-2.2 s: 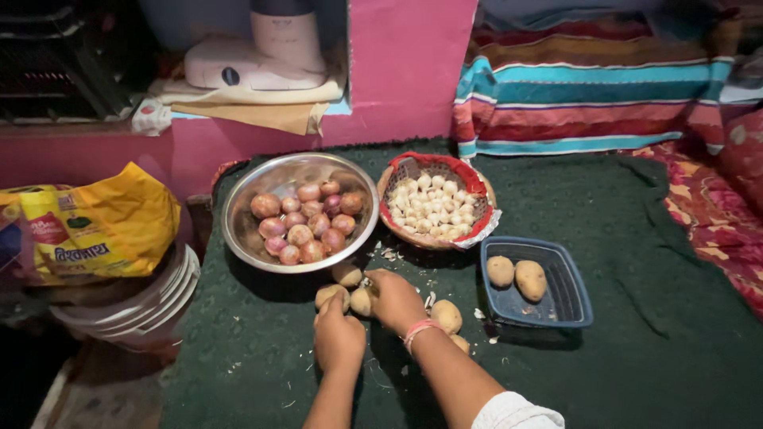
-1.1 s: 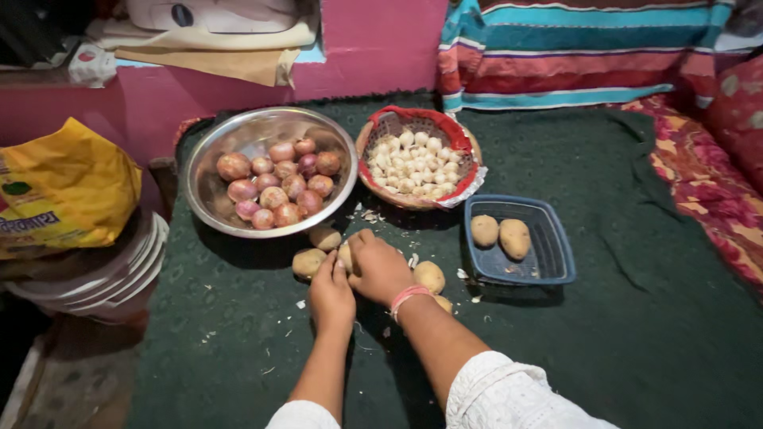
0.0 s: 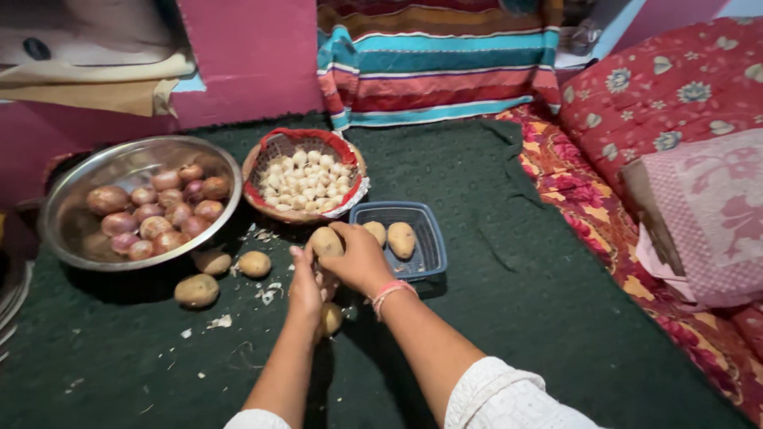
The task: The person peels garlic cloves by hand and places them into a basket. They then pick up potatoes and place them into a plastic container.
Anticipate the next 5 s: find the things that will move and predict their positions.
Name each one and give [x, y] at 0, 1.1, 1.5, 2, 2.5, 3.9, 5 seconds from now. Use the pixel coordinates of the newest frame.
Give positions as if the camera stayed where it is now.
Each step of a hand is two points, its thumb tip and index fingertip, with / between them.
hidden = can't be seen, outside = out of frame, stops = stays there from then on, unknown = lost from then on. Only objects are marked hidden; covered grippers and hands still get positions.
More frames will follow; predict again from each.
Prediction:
light brown potato: [325, 243] [388, 240] [374, 263] stops
left hand: [291, 252]/[317, 240] [350, 264]/[341, 242] [355, 268]/[346, 243] [357, 265]/[347, 238] [354, 267]/[344, 239] [251, 275]/[248, 262] [191, 290]/[188, 278]
right hand: [322, 255]/[330, 224] [385, 246]/[389, 230] [375, 268]/[383, 253] [373, 267]/[376, 259] [403, 247]/[409, 237] [281, 261]/[276, 244] [215, 292]/[217, 269]

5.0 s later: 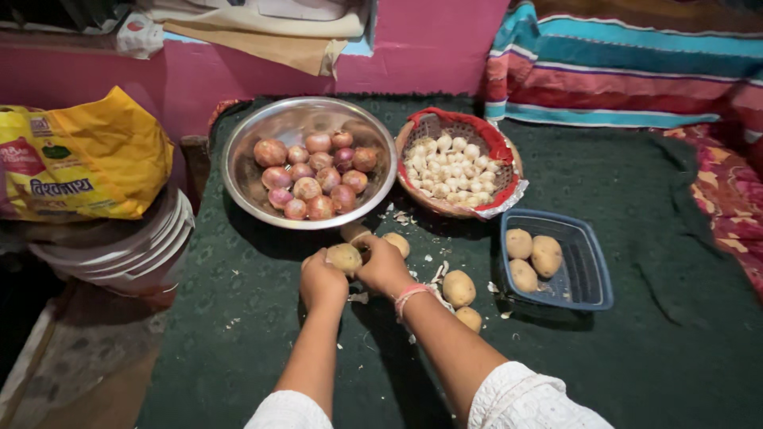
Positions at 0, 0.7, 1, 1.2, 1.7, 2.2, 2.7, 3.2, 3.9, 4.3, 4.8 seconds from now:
yellowish oval potato with dark spots: [343, 259] [424, 252] [467, 252] [510, 256] [579, 278] [566, 285] [557, 296] stops
left hand: [327, 262]/[323, 249] [402, 253]/[405, 238] [447, 246]/[445, 234] [486, 253]/[484, 238] [509, 291]/[503, 259] [510, 294]/[499, 262] stops
right hand: [352, 271]/[355, 247] [418, 261]/[432, 244] [460, 261]/[475, 242] [497, 263]/[506, 247] [564, 289]/[583, 287] [558, 297]/[579, 291] [554, 300]/[571, 290] [556, 308]/[550, 287] [540, 292]/[556, 282] [539, 286]/[561, 296] [539, 308]/[561, 298]

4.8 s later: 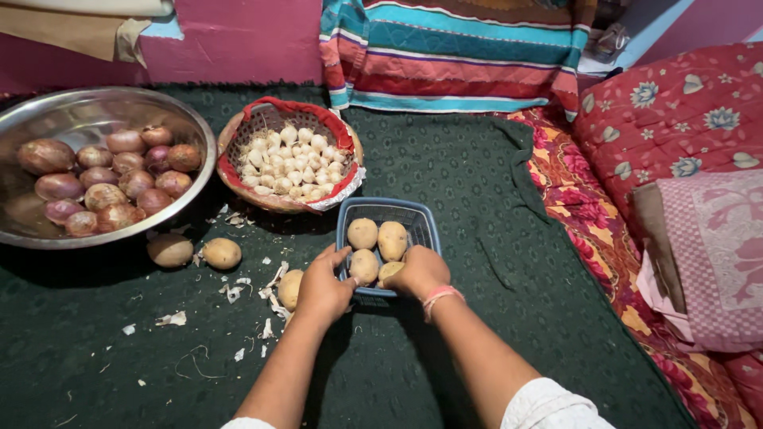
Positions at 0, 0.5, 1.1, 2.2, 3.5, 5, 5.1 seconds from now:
plump tan potato: [291, 290] [291, 290] [291, 290] [291, 290] [351, 219] [361, 236] [361, 235]
left hand: [357, 281]/[348, 248] [356, 282]/[347, 249] [359, 284]/[351, 245] [240, 292]/[244, 276] [289, 260]/[304, 257] [345, 270]/[338, 242] [345, 271]/[339, 243]
right hand: [383, 288]/[405, 274] [405, 288]/[396, 273] [412, 289]/[408, 265] [284, 265]/[283, 259] [352, 215]/[361, 211] [373, 232]/[373, 231] [372, 231]/[372, 231]

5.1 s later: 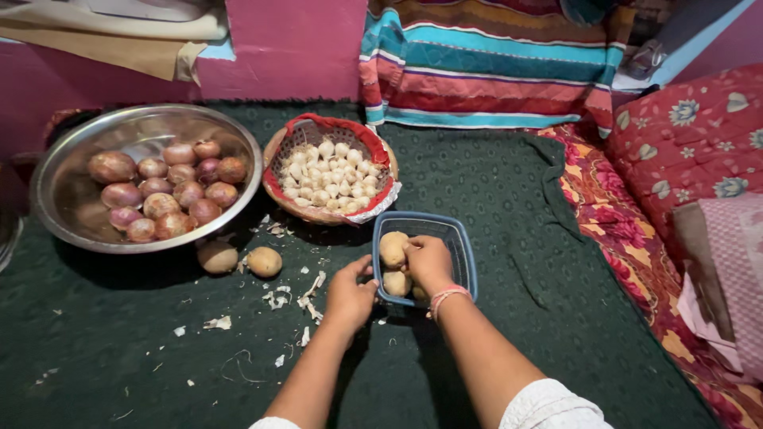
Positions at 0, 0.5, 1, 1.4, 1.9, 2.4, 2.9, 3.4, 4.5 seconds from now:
small round potato: [263, 262] [263, 262] [263, 262] [255, 254] [258, 255] [283, 252] [325, 263] [337, 274] [381, 246]
left hand: [377, 283]/[371, 256] [333, 278]/[337, 261] [246, 292]/[229, 267] [225, 281]/[213, 248] [233, 279]/[223, 248] [283, 251]/[276, 238] [313, 255]/[315, 249] [312, 267]/[318, 269] [334, 270]/[324, 253]
right hand: [404, 244]/[403, 245] [376, 238]/[378, 231] [285, 272]/[284, 250] [256, 270]/[260, 237] [258, 271]/[261, 241] [286, 263]/[284, 233] [322, 272]/[325, 242] [343, 294]/[338, 259] [371, 261]/[387, 234]

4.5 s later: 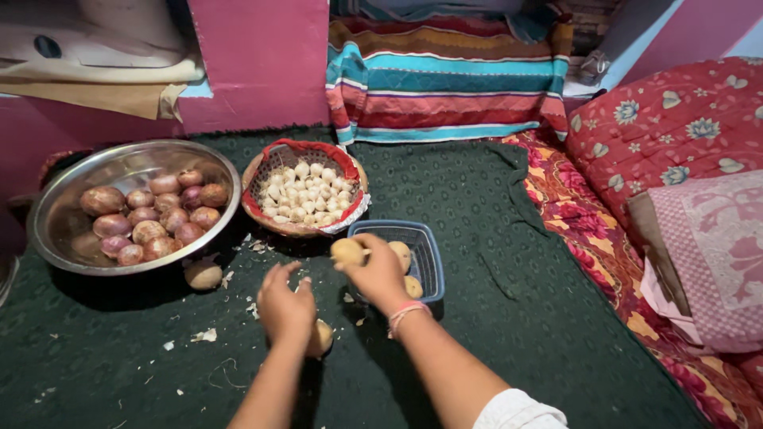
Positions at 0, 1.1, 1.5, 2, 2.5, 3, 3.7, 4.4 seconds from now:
small round potato: [347, 253] [405, 242] [410, 245] [412, 248] [387, 239] stops
round tan potato: [320, 337] [320, 337] [320, 337] [320, 337] [320, 337] [320, 337] [304, 306] [350, 258]
left hand: [307, 279]/[297, 265] [357, 285]/[353, 258] [355, 286]/[355, 259] [355, 287]/[355, 261] [355, 286]/[355, 260] [342, 281]/[338, 259] [320, 320]/[298, 299] [346, 282]/[334, 240]
right hand: [339, 267]/[353, 241] [401, 243]/[412, 243] [423, 260]/[404, 229] [422, 272]/[403, 231] [389, 257]/[391, 229] [395, 258]/[390, 219] [330, 281]/[332, 275] [338, 269]/[344, 258]

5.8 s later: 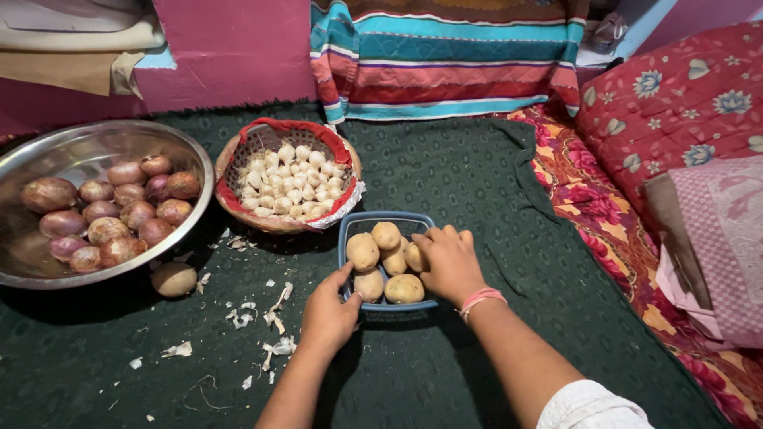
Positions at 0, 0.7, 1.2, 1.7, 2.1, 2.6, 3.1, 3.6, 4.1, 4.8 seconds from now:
round tan potato: [417, 256] [416, 241] [419, 255] [413, 261] [420, 260] stops
dusty brown potato: [174, 279] [174, 279] [174, 279] [174, 279] [174, 279] [174, 279] [158, 288] [194, 287] [292, 277] [394, 273]
left hand: [361, 293]/[351, 259] [362, 294]/[352, 260] [360, 298]/[350, 267] [352, 299]/[343, 267] [225, 304]/[192, 273] [179, 292]/[168, 271] [156, 286]/[162, 275] [178, 283]/[189, 279] [277, 277]/[281, 264] [352, 299]/[338, 271]
right hand: [423, 273]/[412, 237] [425, 246]/[420, 221] [423, 277]/[417, 241] [418, 257]/[412, 234] [301, 253]/[289, 232] [200, 290]/[189, 256] [148, 298]/[159, 277] [188, 310]/[176, 269] [294, 302]/[292, 254] [386, 279]/[404, 267]

